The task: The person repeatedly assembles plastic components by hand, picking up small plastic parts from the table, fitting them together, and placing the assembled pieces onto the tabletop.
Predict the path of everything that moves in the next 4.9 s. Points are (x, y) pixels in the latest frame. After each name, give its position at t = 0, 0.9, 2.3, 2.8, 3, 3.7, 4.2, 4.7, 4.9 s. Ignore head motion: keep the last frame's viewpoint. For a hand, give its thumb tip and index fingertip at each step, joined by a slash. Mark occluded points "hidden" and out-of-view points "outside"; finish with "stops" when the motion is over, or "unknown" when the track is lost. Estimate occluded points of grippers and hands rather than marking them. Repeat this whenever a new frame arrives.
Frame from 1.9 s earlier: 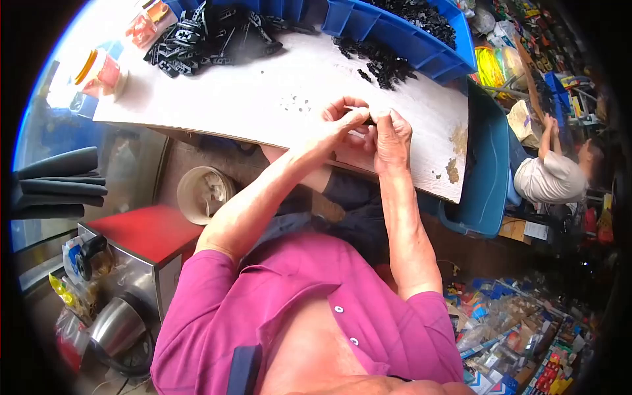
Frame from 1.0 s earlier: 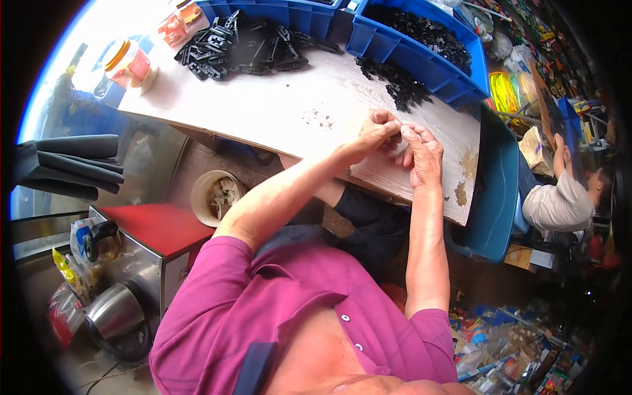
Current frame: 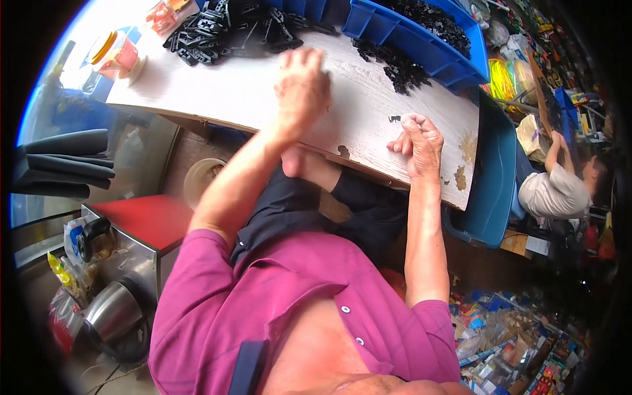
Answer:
black oblong plastic housing: hidden (335, 79) (377, 119) (466, 138) (482, 146) hidden hidden hidden hidden
left hand: (324, 69)/(323, 49) (333, 87)/(327, 76) (376, 111)/(379, 114) (353, 62)/(359, 56) (357, 59)/(363, 54) (356, 76)/(360, 69) (365, 88)/(366, 85) (374, 81)/(377, 89) (374, 81)/(377, 90)
right hand: (404, 121)/(404, 121) (407, 113)/(405, 113) (391, 113)/(385, 123) (475, 142)/(462, 150) (485, 149)/(473, 153) (403, 101)/(405, 109) (384, 88)/(382, 91) (392, 92)/(390, 94) (390, 93)/(390, 91)

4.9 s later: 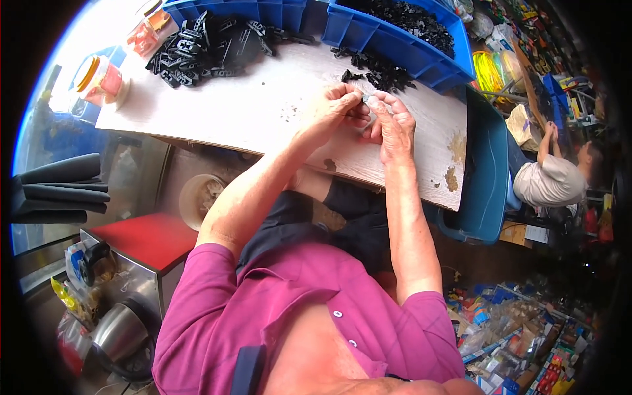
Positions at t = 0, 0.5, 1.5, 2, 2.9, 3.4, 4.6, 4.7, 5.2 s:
black oblong plastic housing: (301, 39) (310, 56) (331, 98) (358, 112) (361, 113) (361, 114) (439, 119) (456, 126) hidden
small black plastic clip: hidden hidden hidden hidden hidden hidden (349, 75) (346, 81) (368, 112)
left hand: (357, 90)/(362, 99) (299, 47)/(302, 37) (331, 105)/(327, 93) (367, 120)/(366, 110) (361, 104)/(363, 107) (360, 102)/(363, 106) (341, 82)/(339, 76) (346, 88)/(344, 81) (359, 121)/(362, 114)
right hand: (374, 101)/(375, 98) (379, 105)/(378, 107) (385, 106)/(382, 105) (379, 111)/(379, 110) (376, 111)/(377, 108) (375, 112)/(376, 110) (452, 125)/(438, 137) (467, 133)/(453, 133) (376, 114)/(377, 116)

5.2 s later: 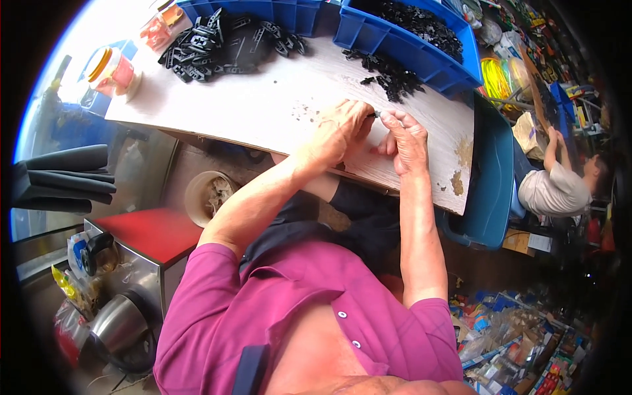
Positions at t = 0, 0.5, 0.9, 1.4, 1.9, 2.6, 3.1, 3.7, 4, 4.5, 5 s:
black oblong plastic housing: hidden hidden (319, 100) (316, 102) (322, 100) (334, 107) (341, 112) (374, 129) stops
left hand: (368, 122)/(370, 115) (297, 56)/(303, 40) (314, 113)/(322, 97) (293, 117)/(301, 101) (314, 105)/(316, 90) (323, 110)/(327, 100) (341, 123)/(342, 98) (376, 135)/(376, 124) (379, 134)/(380, 126) (374, 117)/(377, 125) (373, 114)/(376, 121)

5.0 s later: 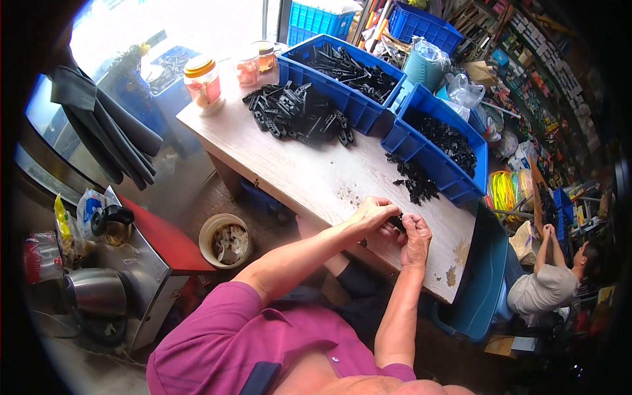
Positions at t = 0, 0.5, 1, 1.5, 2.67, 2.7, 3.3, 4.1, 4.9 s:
black oblong plastic housing: (397, 221) (393, 220) (419, 221) hidden hidden hidden hidden hidden hidden
small black plastic clip: hidden hidden (399, 182) (402, 195) (395, 217) (396, 218) (396, 212) (376, 210) (386, 207)
black oblong plastic housing: hidden hidden hidden hidden hidden hidden (335, 169) (334, 172) (364, 203)
left hand: (398, 209)/(398, 216) (392, 211)/(392, 213) (394, 185)/(390, 179) (396, 196)/(397, 194) (313, 153)/(317, 138) (312, 152)/(317, 138) (328, 174)/(331, 160) (370, 207)/(368, 209) (363, 208)/(365, 199)
right hand: (404, 218)/(406, 217) (404, 213)/(396, 224) (431, 224)/(421, 245) (445, 227)/(441, 228) (404, 219)/(403, 221) (404, 219)/(403, 221) (403, 216)/(404, 216) (377, 219)/(381, 210) (392, 212)/(392, 211)

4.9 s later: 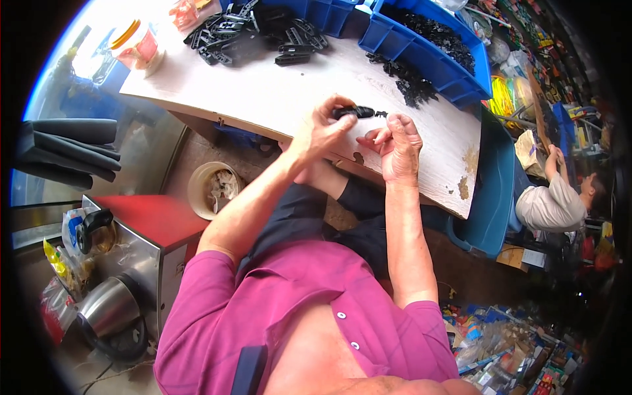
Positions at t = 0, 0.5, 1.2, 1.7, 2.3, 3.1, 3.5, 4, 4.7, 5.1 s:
black oblong plastic housing: (354, 113) (371, 123) (371, 129) (372, 127) (430, 133) hidden hidden hidden hidden hidden
small black plastic clip: hidden hidden hidden hidden hidden (386, 99) (388, 116) stops
black oblong plastic housing: (293, 59) (293, 59) (293, 59) (293, 59) (293, 59) (293, 59) (293, 59) (297, 70) (303, 85) (291, 81)
left hand: (353, 119)/(353, 108) (380, 128)/(380, 120) (373, 116)/(372, 119) (369, 117)/(368, 117) (373, 64)/(370, 53) (379, 97)/(381, 101) (383, 110)/(385, 116) (302, 54)/(296, 51) (312, 79)/(310, 64) (290, 89)/(287, 75)
right hand: (389, 119)/(389, 118) (389, 123)/(390, 122) (383, 124)/(386, 122) (381, 118)/(378, 128) (442, 136)/(433, 148) (413, 116)/(411, 117) (394, 117)/(395, 116) (400, 118)/(398, 119) stops

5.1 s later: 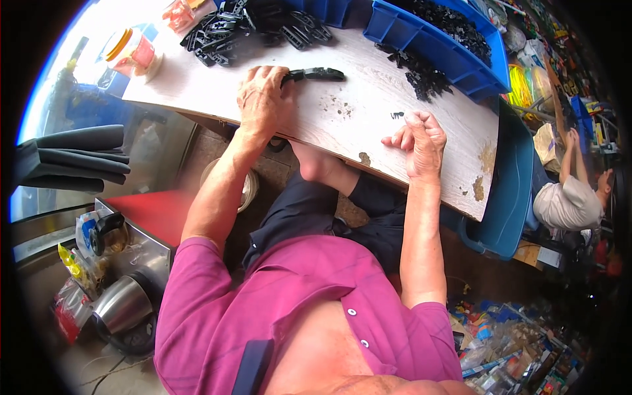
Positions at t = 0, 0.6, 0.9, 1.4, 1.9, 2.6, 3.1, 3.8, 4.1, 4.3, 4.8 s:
small black plastic clip: (397, 115) (397, 113) (397, 114) (408, 106) (405, 112) hidden hidden hidden hidden hidden hidden
black oblong plastic housing: (325, 74) (325, 63) (341, 77) (388, 111) (396, 115) (392, 115) (415, 117) hidden hidden hidden hidden
black oblong plastic housing: (290, 77) (277, 73) (277, 73) (277, 73) (277, 73) (277, 73) (277, 73) (277, 73) (277, 73) (277, 73) (291, 76)
small black plastic clip: hidden hidden hidden hidden hidden hidden hidden (399, 79) (402, 102) (406, 112) (407, 114)
left hand: (290, 85)/(286, 71) (340, 87)/(333, 77) (335, 91)/(331, 79) (386, 118)/(388, 105) (394, 115)/(396, 112) (387, 103)/(389, 107) (379, 49)/(370, 36) (389, 84)/(390, 81) (388, 107)/(391, 101) (397, 118)/(401, 112) (286, 82)/(278, 75)
right hand: (410, 114)/(408, 117) (410, 115)/(408, 118) (409, 114)/(409, 119) (421, 111)/(417, 110) (414, 113)/(414, 113) (403, 110)/(398, 122) (435, 121)/(426, 136) (456, 124)/(451, 125) (418, 112)/(415, 108) (413, 116)/(412, 115) (419, 115)/(415, 118)

